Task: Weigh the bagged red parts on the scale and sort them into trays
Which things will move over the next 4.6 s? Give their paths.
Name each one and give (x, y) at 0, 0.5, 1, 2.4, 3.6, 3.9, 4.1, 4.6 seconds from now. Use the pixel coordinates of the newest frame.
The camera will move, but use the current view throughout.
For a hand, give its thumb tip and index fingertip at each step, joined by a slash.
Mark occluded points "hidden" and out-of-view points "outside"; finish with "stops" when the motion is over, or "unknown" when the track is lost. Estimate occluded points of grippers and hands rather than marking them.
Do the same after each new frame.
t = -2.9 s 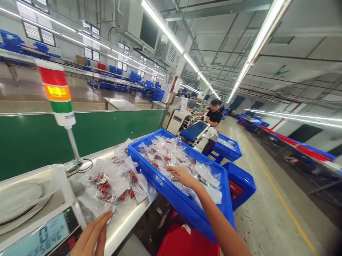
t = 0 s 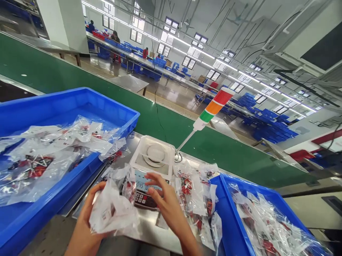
bunch of clear bags of red parts: (113, 210) hidden hidden (131, 219) (135, 176) (163, 225) (164, 241) (185, 216)
clear bag of red parts: hidden (158, 168) (154, 154) (153, 152) hidden hidden hidden hidden
right hand: (147, 187)/(145, 174) (161, 175)/(160, 169) (161, 177)/(153, 173) (164, 152)/(162, 151) (162, 165)/(155, 167) (161, 238)/(158, 226) (171, 237)/(165, 229) (202, 214)/(195, 209)

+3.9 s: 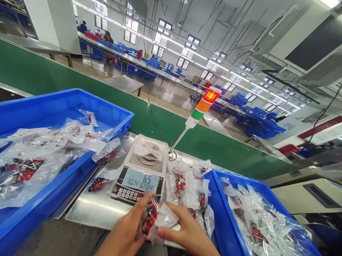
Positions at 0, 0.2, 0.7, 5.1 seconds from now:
bunch of clear bags of red parts: (156, 218) (158, 234) (178, 210) hidden
clear bag of red parts: (148, 150) (148, 150) (155, 150) hidden
left hand: (145, 230)/(151, 192) (148, 249)/(156, 202) (153, 150)/(154, 151) (136, 156)/(141, 155)
right hand: (153, 229)/(151, 220) (164, 230)/(159, 223) (193, 207)/(188, 203) unknown

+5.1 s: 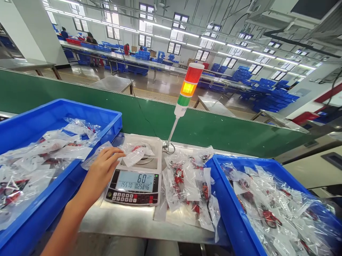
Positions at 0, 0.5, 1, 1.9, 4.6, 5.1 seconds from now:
clear bag of red parts: (135, 154) (141, 149) (95, 134) hidden hidden hidden
left hand: (120, 160)/(127, 157) (132, 147)/(137, 147) (77, 130)/(83, 128) (132, 137)/(135, 139) unknown

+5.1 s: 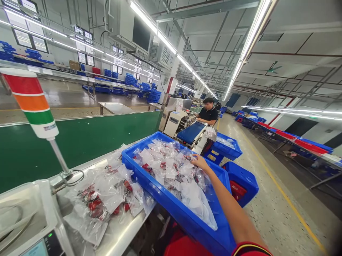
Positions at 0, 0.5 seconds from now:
bunch of clear bags of red parts: (189, 158) (186, 136)
right hand: (189, 157)/(190, 156) (182, 143)/(186, 138)

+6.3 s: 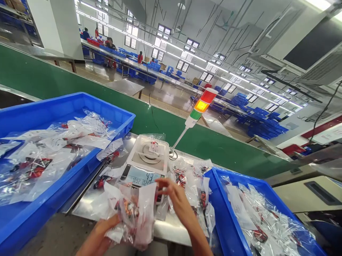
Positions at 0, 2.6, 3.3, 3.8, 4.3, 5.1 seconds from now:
clear bag of red parts with white label: hidden (264, 218) (188, 190) hidden hidden (154, 234)
right hand: (167, 182)/(156, 180) (248, 214)/(251, 233) (186, 185)/(186, 199) unknown

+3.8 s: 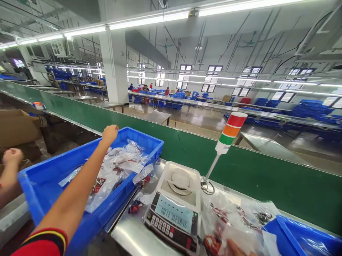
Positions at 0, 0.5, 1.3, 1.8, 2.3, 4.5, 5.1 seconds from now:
clear bag of red parts with white label: hidden hidden outside outside (250, 254) hidden (197, 165)
clear bag of red parts: hidden hidden (192, 177) (191, 171) (188, 171) (185, 165) (165, 147)
left hand: (129, 129)/(126, 128) (121, 130)/(114, 134) (191, 248)/outside (189, 152)/(190, 155) (194, 160)/(195, 160) (188, 154)/(188, 156) (157, 133)/(156, 137)

